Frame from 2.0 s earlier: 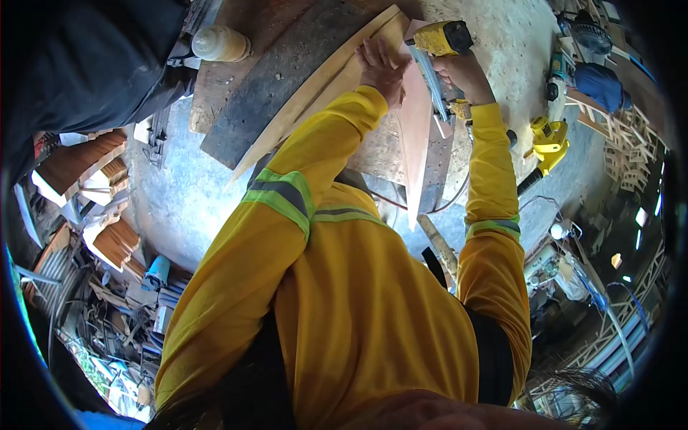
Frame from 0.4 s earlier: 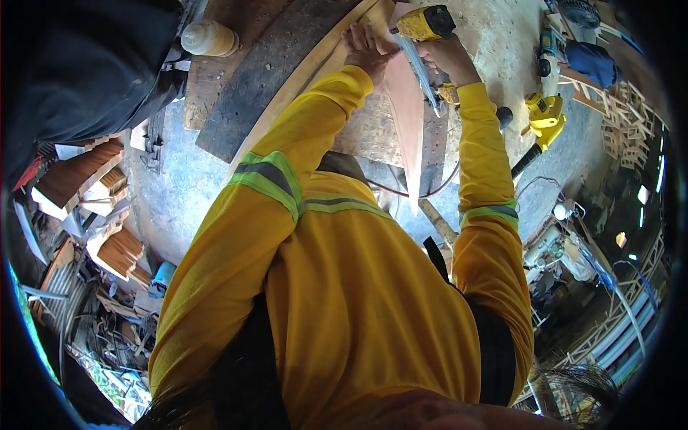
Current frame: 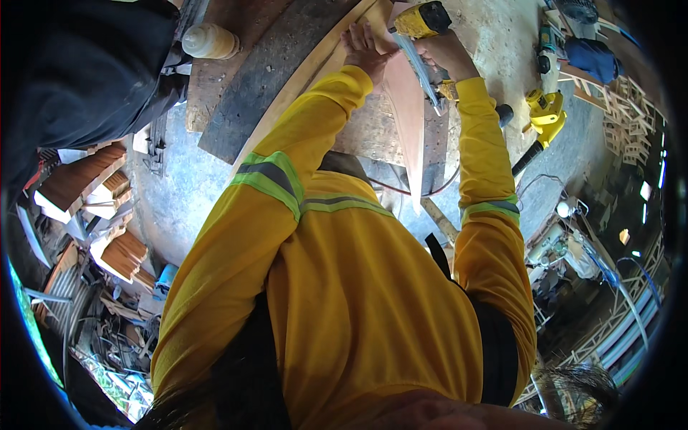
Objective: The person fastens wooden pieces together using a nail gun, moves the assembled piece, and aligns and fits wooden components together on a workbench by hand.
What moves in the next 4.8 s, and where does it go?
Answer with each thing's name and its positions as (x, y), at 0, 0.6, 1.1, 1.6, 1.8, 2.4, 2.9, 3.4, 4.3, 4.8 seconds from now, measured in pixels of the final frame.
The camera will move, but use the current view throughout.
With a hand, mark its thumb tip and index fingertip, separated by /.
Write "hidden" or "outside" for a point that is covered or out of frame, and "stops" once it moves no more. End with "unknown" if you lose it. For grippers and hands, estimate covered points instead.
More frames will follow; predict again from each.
yellow pneumatic nail gun: (421, 43) (428, 42) (420, 55) (415, 54) (422, 56) (481, 72) (471, 78) stops
V-shaped wooden assembly: hidden (378, 29) (375, 28) (372, 28) (378, 28) (380, 33) (376, 28) (387, 33) (380, 25) (372, 51)
right hand: (417, 48)/(420, 50) (419, 46)/(422, 51) (413, 61)/(417, 63) (411, 60)/(415, 61) (411, 54)/(414, 55) (464, 70)/(475, 66) (387, 133)/(422, 117) (437, 138)/(429, 123) (247, 11)/outside (225, 122)/(238, 113)

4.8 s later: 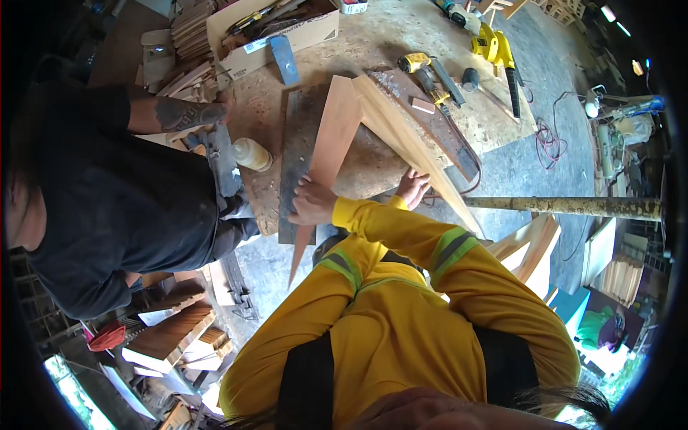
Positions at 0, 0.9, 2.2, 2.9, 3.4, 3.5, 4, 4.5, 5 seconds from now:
yellow pneumatic nail gun: (427, 75) (427, 75) (427, 75) (427, 75) (427, 75) (427, 75) (429, 72) (389, 68) (376, 75)
V-shaped wooden assembly: (358, 107) (351, 120) (351, 93) (350, 96) (350, 98) (352, 97) (360, 95) (356, 92) (353, 94)
left hand: (426, 176)/(422, 163) (331, 242)/(312, 223) (343, 165)/(334, 143) (363, 111)/(338, 94) unknown
right hand: (292, 215)/(297, 205) (431, 191)/(433, 166) (419, 155)/(416, 137) (421, 165)/(415, 147) (419, 159)/(413, 141) (419, 158)/(414, 140) (419, 82)/(432, 67) (394, 80)/(396, 78) (379, 84)/(383, 83)

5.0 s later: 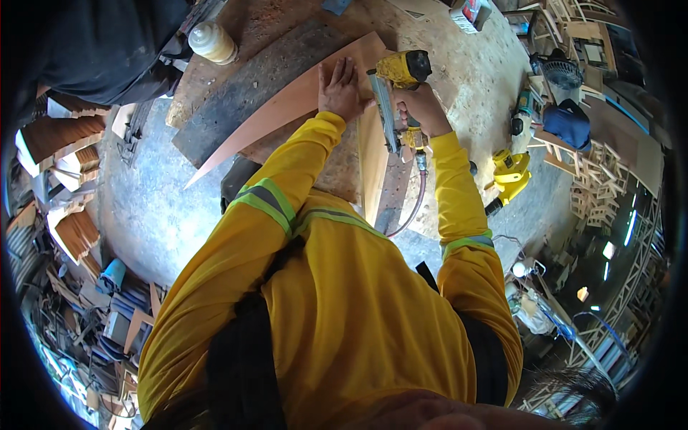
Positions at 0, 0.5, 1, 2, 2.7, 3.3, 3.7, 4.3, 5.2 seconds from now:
yellow pneumatic nail gun: (399, 89) (394, 89) (405, 80) (396, 81) (403, 73) (400, 75) (414, 77) (400, 92) (398, 92)
right hand: (392, 95)/(397, 99) (385, 91)/(386, 98) (398, 85)/(401, 91) (389, 85)/(393, 88) (400, 80)/(406, 88) (393, 78)/(393, 82) (404, 81)/(406, 88) (391, 93)/(393, 97) (393, 96)/(396, 102)

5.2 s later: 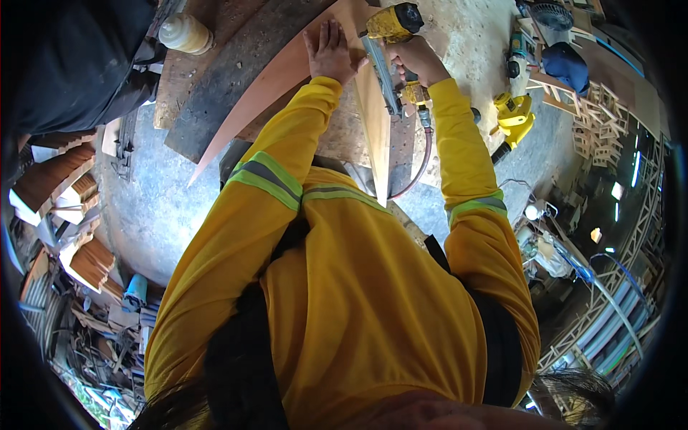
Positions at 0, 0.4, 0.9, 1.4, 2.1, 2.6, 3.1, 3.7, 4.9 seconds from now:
yellow pneumatic nail gun: (390, 46) (389, 45) (392, 40) (389, 36) (391, 31) (395, 32) (439, 54) stops
V-shaped wooden assembly: (350, 32) (350, 31) (350, 30) (349, 28) (346, 28) (344, 29) (337, 28) (353, 34) (337, 32)
right hand: (385, 51)/(389, 57) (381, 51)/(385, 57) (387, 45)/(388, 49) (383, 43)/(388, 51) (385, 35)/(388, 44) (388, 34)/(392, 41) (390, 80)/(418, 67) (361, 153)/(385, 134) (327, 43)/(334, 38)

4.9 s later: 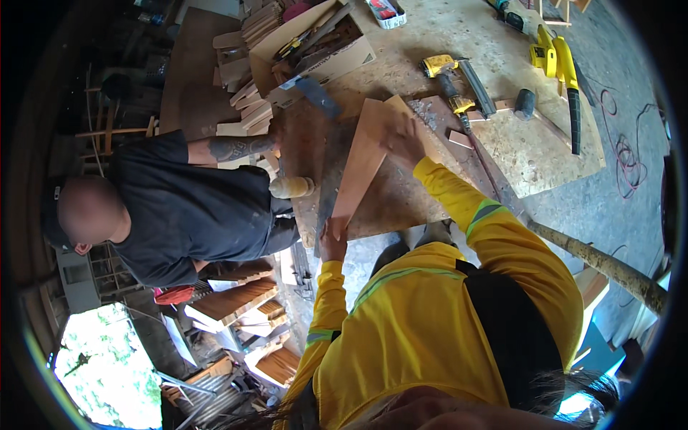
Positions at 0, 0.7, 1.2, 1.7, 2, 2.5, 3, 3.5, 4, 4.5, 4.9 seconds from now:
V-shaped wooden assembly: (385, 129) (380, 142) (388, 168) (360, 242) (319, 295) (308, 347) (306, 375) (313, 379) (282, 381) (307, 377) (331, 375)
left hand: (345, 229)/(329, 215) (357, 234)/(336, 223) (372, 274)/(352, 265) (354, 295)/(330, 298) (336, 322)/(313, 329) (326, 350)/(308, 367) (303, 371)/(305, 385) (321, 373)/(328, 381) (292, 384)/(298, 392) (341, 371)/(344, 375) (353, 361)/(357, 364)
right hand: (384, 142)/(387, 134) (387, 148)/(406, 131) (381, 178)/(382, 148) (322, 305)/(304, 275) (304, 347)/(284, 335) (285, 381)/(264, 385) (264, 365)/(255, 366) (282, 356)/(277, 359) (269, 358)/(263, 357) (288, 356)/(285, 352) (308, 356)/(306, 355)

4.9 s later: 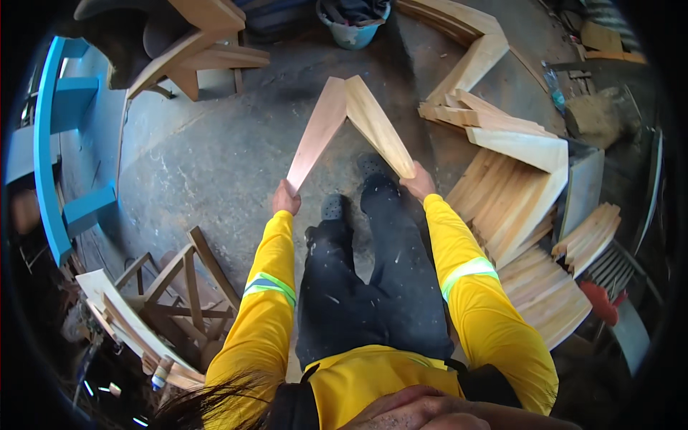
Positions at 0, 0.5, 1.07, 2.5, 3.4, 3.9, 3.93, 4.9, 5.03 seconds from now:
V-shaped wooden assembly: (346, 101) (334, 95) (323, 105) hidden hidden hidden hidden hidden hidden
long narrow wooden slat: hidden hidden hidden (100, 335) (126, 398) (165, 408) (168, 407) (205, 407) (211, 410)
left hand: (295, 196)/(286, 185) (314, 185)/(299, 171) (336, 271)/(318, 260) (291, 368)/(293, 367) (135, 392)/(141, 391) (190, 395)/(199, 400) (194, 394)/(203, 399) (233, 392)/(236, 391) (242, 397)/(244, 396)
right hand: (400, 181)/(409, 167) (390, 161)/(396, 142) (395, 188)/(402, 178) (123, 328)/(118, 314) (150, 391)/(148, 383) (141, 371)/(138, 363) (141, 371)/(138, 363) (120, 314)/(113, 305) (115, 300)/(107, 291)

